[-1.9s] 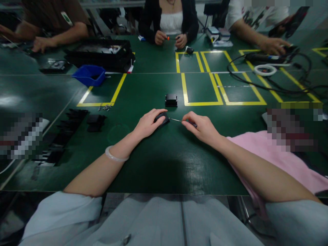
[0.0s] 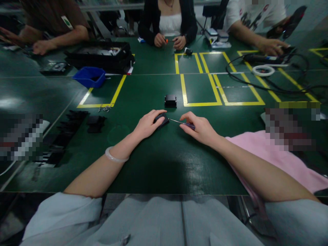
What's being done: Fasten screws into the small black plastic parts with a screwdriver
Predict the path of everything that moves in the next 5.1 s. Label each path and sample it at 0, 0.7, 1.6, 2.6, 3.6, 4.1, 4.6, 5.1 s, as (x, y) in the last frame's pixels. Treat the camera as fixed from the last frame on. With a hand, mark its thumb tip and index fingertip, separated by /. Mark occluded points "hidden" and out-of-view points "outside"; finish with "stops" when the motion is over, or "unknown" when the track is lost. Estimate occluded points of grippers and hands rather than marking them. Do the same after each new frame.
right hand: (181, 126)/(180, 121) (181, 125)/(181, 121) (183, 125)/(182, 122) (184, 122)/(183, 117) stops

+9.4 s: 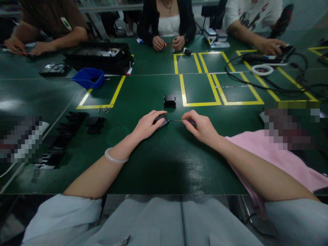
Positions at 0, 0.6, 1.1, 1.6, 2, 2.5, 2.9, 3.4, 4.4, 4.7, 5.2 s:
small purple-handled screwdriver: (183, 121) (183, 122) (183, 121) (183, 120) (183, 120) (180, 115) (167, 103) (168, 103) (164, 105) (169, 101) (179, 113)
left hand: (165, 119)/(167, 113) (165, 120)/(168, 113) (164, 120)/(168, 113) (164, 120)/(167, 113) (164, 119)/(165, 112) (162, 114)/(167, 112) (162, 112)/(166, 111) (167, 121)/(166, 117) (163, 120)/(164, 117) (162, 122)/(161, 121) (163, 121)/(163, 121)
right hand: (183, 122)/(181, 121) (183, 121)/(183, 122) (184, 122)/(181, 121) (185, 121)/(182, 118) (185, 121)/(181, 119) (178, 113)/(179, 114) (167, 98)/(165, 97) (168, 102)/(163, 98) (165, 107)/(161, 106) (172, 94)/(165, 92) (178, 113)/(178, 112)

